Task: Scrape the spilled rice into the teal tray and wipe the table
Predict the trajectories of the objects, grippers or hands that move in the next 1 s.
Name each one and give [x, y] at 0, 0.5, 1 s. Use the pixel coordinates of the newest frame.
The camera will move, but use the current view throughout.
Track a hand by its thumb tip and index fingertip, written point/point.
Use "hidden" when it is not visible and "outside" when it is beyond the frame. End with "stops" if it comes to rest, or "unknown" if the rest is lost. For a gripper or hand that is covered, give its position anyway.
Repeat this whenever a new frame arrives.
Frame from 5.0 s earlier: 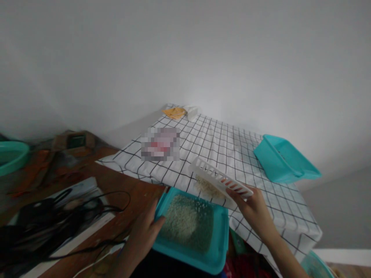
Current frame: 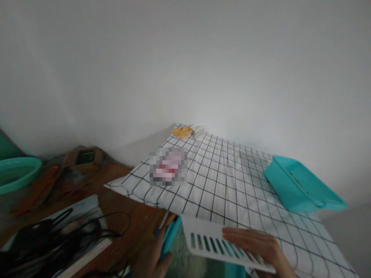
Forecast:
white slotted plastic scraper: [223, 244] [277, 193] [286, 247]
right hand: [238, 265]/[219, 243] [281, 209]/[278, 205] [278, 247]/[262, 223]

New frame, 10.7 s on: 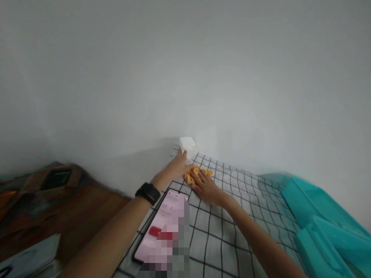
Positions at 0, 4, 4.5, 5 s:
yellow cloth: [197, 175] [261, 201] [246, 216] [224, 237]
white tissue pack: [188, 147] [197, 161] stops
left hand: [193, 165]/[192, 154] [192, 176]/[193, 170] [192, 176]/[192, 167] [192, 177]/[192, 167]
right hand: [192, 185]/[190, 174] [247, 203]/[249, 195] unknown

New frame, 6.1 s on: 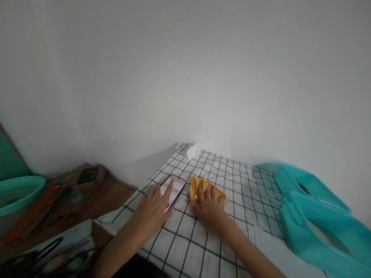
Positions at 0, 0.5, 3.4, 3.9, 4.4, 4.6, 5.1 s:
white slotted plastic scraper: [281, 259] [281, 259] [281, 259] [281, 259] [281, 259] [281, 259] outside
yellow cloth: [206, 192] [186, 174] hidden [241, 195] [235, 205] [235, 205] [231, 197]
smartphone with pink screen: [170, 193] [151, 195] [171, 179] stops
left hand: [168, 205]/[173, 181] [140, 208]/[145, 183] [214, 185]/[217, 176] [214, 185]/[217, 175] [218, 187]/[223, 180] [231, 210]/[237, 194] [228, 203]/[235, 199]
right hand: [192, 202]/[200, 186] [181, 177]/[178, 174] unknown

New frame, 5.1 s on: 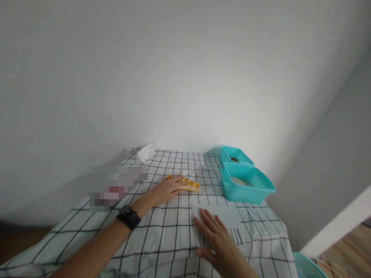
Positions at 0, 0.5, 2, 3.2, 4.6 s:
white slotted plastic scraper: [219, 224] [247, 220] stops
yellow cloth: [185, 184] [187, 186] [209, 177] [199, 170] [214, 170]
left hand: [183, 189]/[189, 184] [184, 187]/[190, 183] [172, 181]/[171, 173] stops
right hand: [198, 250]/[194, 217] [187, 217]/[185, 192] [199, 182]/[199, 176] [192, 173]/[194, 167] [208, 168]/[214, 166]

